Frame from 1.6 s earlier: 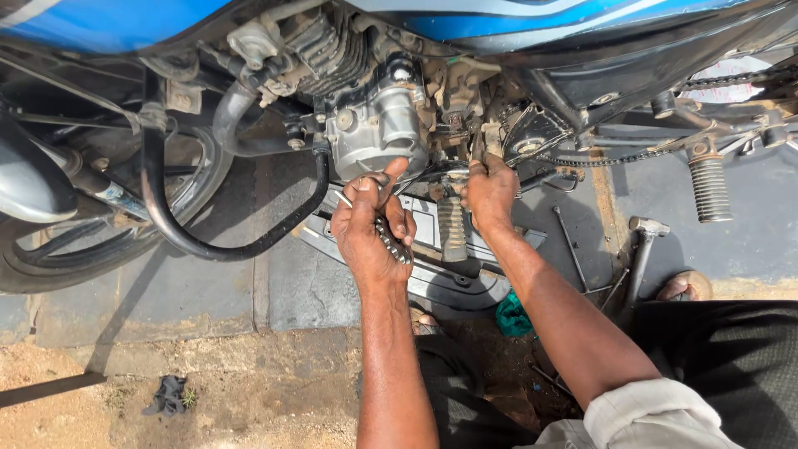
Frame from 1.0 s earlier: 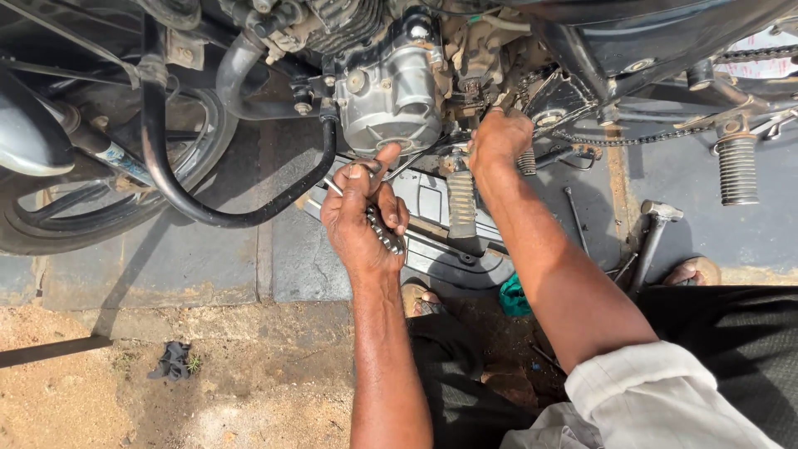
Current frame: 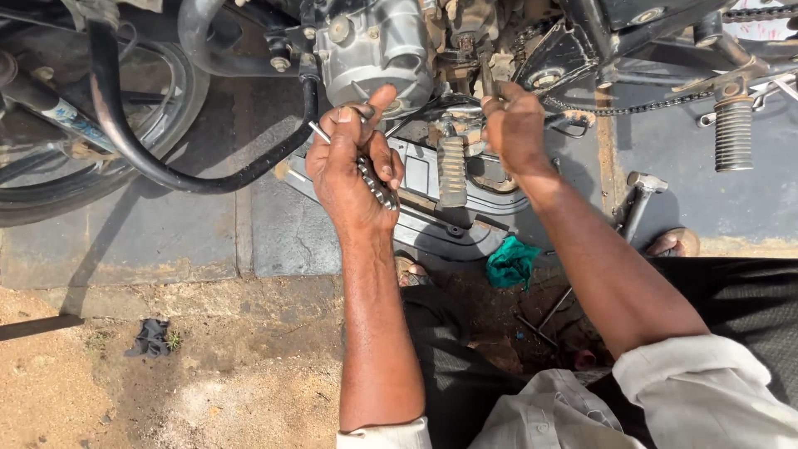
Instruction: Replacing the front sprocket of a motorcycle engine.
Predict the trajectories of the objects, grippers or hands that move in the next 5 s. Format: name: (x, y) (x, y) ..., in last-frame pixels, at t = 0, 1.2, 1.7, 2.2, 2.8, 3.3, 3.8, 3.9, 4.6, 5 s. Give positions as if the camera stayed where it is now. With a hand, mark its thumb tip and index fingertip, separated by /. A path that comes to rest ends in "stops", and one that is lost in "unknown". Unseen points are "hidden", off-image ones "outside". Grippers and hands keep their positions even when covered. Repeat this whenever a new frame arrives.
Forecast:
steel front sprocket: (377, 182) (450, 166) (432, 159) (433, 151) (453, 162) (431, 162) (447, 123) (448, 116) (433, 138) (439, 116)
metal pliers: (487, 81) (498, 284) (554, 264) (539, 272) (610, 228) stops
thin silver pin: (320, 132) (412, 86) hidden hidden (425, 102) (398, 127) (375, 127) (375, 124) (391, 116) (395, 118)
left hand: (343, 107)/(365, 112) (439, 86)/(442, 116) (414, 89)/(430, 121) (421, 75)/(429, 121) (452, 89)/(468, 97) (420, 113)/(433, 117) (390, 114)/(405, 119) (393, 112)/(407, 117) (408, 105)/(424, 109) (416, 107)/(432, 101)
right hand: (493, 97)/(493, 87) (517, 293)/(516, 288) (563, 276)/(569, 274) (549, 287)/(544, 278) (528, 189)/(529, 182) (433, 184)/(436, 153) (465, 129)/(462, 101) (462, 126)/(464, 97) (436, 165)/(444, 106) (439, 148)/(451, 98)

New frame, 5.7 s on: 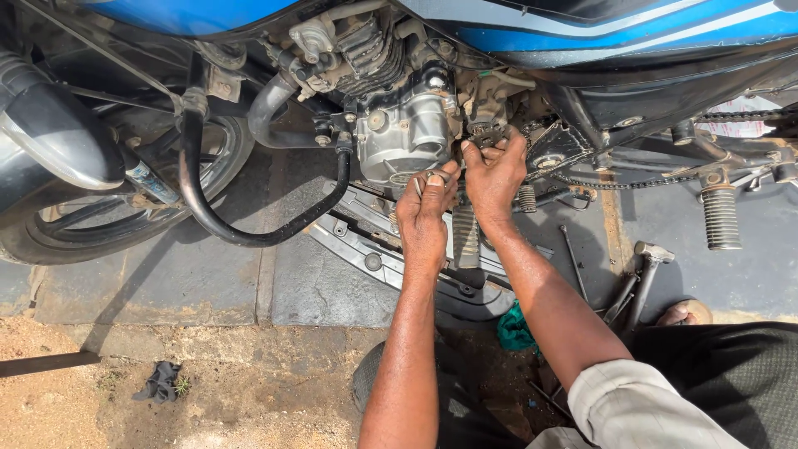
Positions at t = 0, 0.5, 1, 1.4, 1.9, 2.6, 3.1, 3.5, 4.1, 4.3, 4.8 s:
steel front sprocket: (489, 137) (484, 133) (486, 134) (484, 133) (487, 132) (475, 135) (470, 133) (464, 136) (460, 137) (460, 137) (462, 127)
thin silver pin: (418, 187) (420, 186) (418, 188) (418, 189) (416, 186) (452, 160) (442, 158) (434, 159) stops
left hand: (435, 175)/(449, 169) (437, 177)/(450, 173) (436, 177)/(449, 173) (436, 178)/(449, 177) (432, 177)/(446, 173) (464, 152)/(470, 150) (454, 152)/(463, 150) (447, 152)/(456, 152) (443, 152)/(449, 155) (444, 151)/(439, 152) (443, 150)/(444, 149)
right hand: (467, 146)/(504, 127) (461, 146)/(497, 128) (469, 134)/(494, 133) (465, 132)/(488, 132) (483, 139)/(504, 130) (484, 147)/(487, 146) (476, 146)/(479, 155) (471, 144)/(478, 153) (472, 151)/(479, 148) (467, 155)/(474, 151) (464, 160)/(471, 144)

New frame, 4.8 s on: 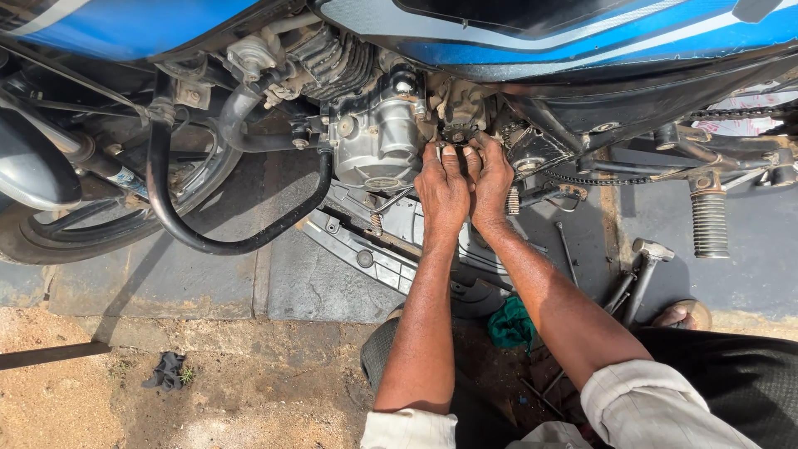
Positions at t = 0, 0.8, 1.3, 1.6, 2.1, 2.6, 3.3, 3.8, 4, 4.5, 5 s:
small sprocket lock plate: hidden hidden hidden (470, 193) (475, 195) (540, 210) (612, 239) (551, 230) (521, 228) hidden hidden
thin silver pin: (438, 153) (436, 153) (443, 158) (444, 183) (450, 184) (440, 185) (584, 218) (521, 236) (497, 228) (496, 224) (495, 219)
left hand: (447, 147)/(448, 144) (447, 145)/(452, 144) (456, 154)/(459, 154) (466, 177)/(476, 186) (472, 182)/(471, 199) (465, 183)/(478, 186) (606, 238)/(605, 251) (538, 228)/(546, 231) (512, 231)/(513, 233) (475, 199)/(485, 206) (506, 212)/(521, 215)
right hand: (471, 154)/(478, 138) (479, 151)/(479, 135) (481, 170)/(491, 146) (478, 203)/(480, 190) (477, 199)/(481, 191) (549, 199)/(548, 191) (614, 234)/(607, 228) (554, 234)/(554, 229) (519, 237)/(518, 235) (527, 221)/(527, 215) (543, 171)/(541, 169)

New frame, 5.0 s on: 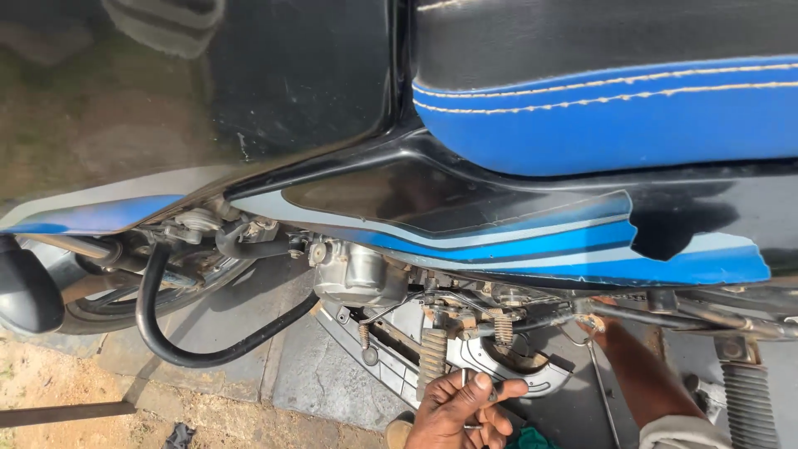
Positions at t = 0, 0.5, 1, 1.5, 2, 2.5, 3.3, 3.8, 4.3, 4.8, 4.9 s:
green cloth rag: (532, 440) (532, 440) (532, 440) (532, 440) outside outside outside outside outside outside outside
small sprocket lock plate: hidden hidden hidden (521, 435) (504, 414) (522, 413) (574, 412) (584, 423) (630, 435) outside outside
thin silver pin: (464, 378) (463, 372) (465, 380) (507, 371) (487, 391) (553, 409) (532, 390) (554, 425) (532, 406) (506, 410) (508, 425)
left hand: (478, 372)/(496, 378) (483, 372)/(500, 385) (500, 391)/(501, 389) (524, 389)/(538, 391) (499, 400)/(495, 387) (577, 419)/(578, 425) (560, 407)/(568, 411) (576, 448)/(573, 432) (559, 424)/(562, 421) (541, 430)/(547, 429) (539, 445)/(550, 445)
right hand: (572, 280)/(571, 275) (617, 317)/(623, 318) (615, 367)/(618, 361) (517, 430)/(522, 424) (499, 418)/(506, 410) (594, 407)/(594, 397) (601, 439)/(600, 418) (593, 420)/(590, 412) (570, 438)/(580, 410) outside outside

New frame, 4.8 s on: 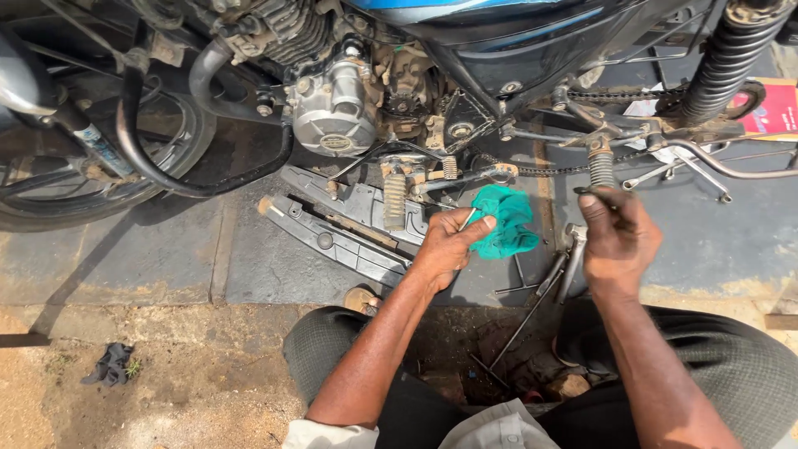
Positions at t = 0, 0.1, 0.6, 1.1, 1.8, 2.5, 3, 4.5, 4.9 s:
green cloth rag: (503, 222) (512, 217) (509, 213) (486, 217) (393, 189) (378, 177) (391, 187) (427, 210) (422, 201)
small sprocket lock plate: (589, 192) (543, 211) (509, 219) (530, 214) (428, 202) (379, 169) (370, 169) (401, 154) (422, 119)
thin silver pin: (468, 220) (471, 219) (479, 219) (463, 219) hidden hidden hidden (411, 184) hidden
left hand: (493, 222)/(497, 225) (495, 221)/(501, 225) (507, 232)/(506, 228) (487, 222)/(483, 231) (391, 190)/(375, 192) (408, 181)/(409, 179) (406, 165)/(412, 165) (427, 172)/(427, 174) (412, 170)/(410, 192)
right hand: (580, 200)/(587, 196) (551, 217)/(556, 207) (524, 240)/(524, 225) (551, 217)/(545, 222) (476, 201)/(470, 200) (448, 189)/(447, 176) (448, 186)/(446, 174) (436, 177)/(444, 162) (439, 132)/(454, 126)

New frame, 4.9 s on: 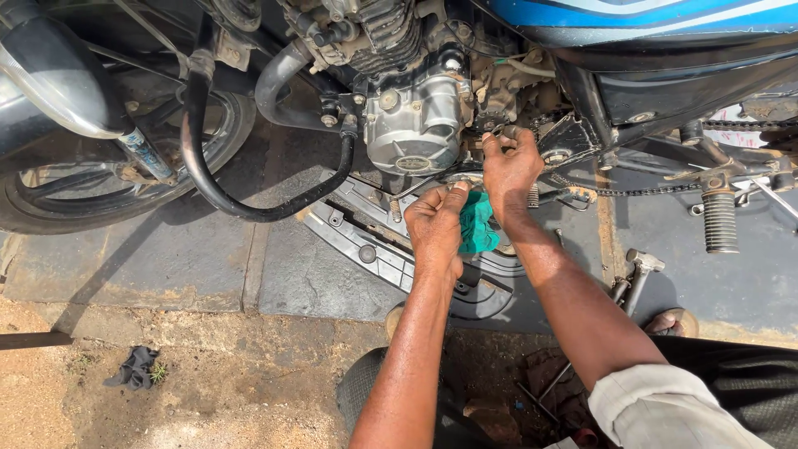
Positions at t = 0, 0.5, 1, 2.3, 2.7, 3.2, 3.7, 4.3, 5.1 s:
green cloth rag: (478, 224) (477, 212) (485, 200) (487, 206) (490, 208) (500, 222) (474, 225) stops
small sprocket lock plate: (505, 140) (494, 127) (497, 119) (500, 122) (506, 121) (494, 122) stops
left hand: (463, 185)/(459, 209) (470, 188)/(471, 204) (477, 189)/(481, 196) (482, 191)/(486, 194) (483, 193)/(487, 193) (491, 200)/(487, 190) (511, 230)/(509, 216) (510, 195)/(516, 194) (426, 191)/(440, 196)
right hand: (486, 137)/(502, 131) (483, 134)/(503, 127) (486, 132)/(506, 124) (488, 129)/(509, 126) (492, 128)/(509, 127) (507, 187)/(509, 187) (532, 185)/(520, 193) (514, 213)/(518, 203) (487, 135)/(492, 132)

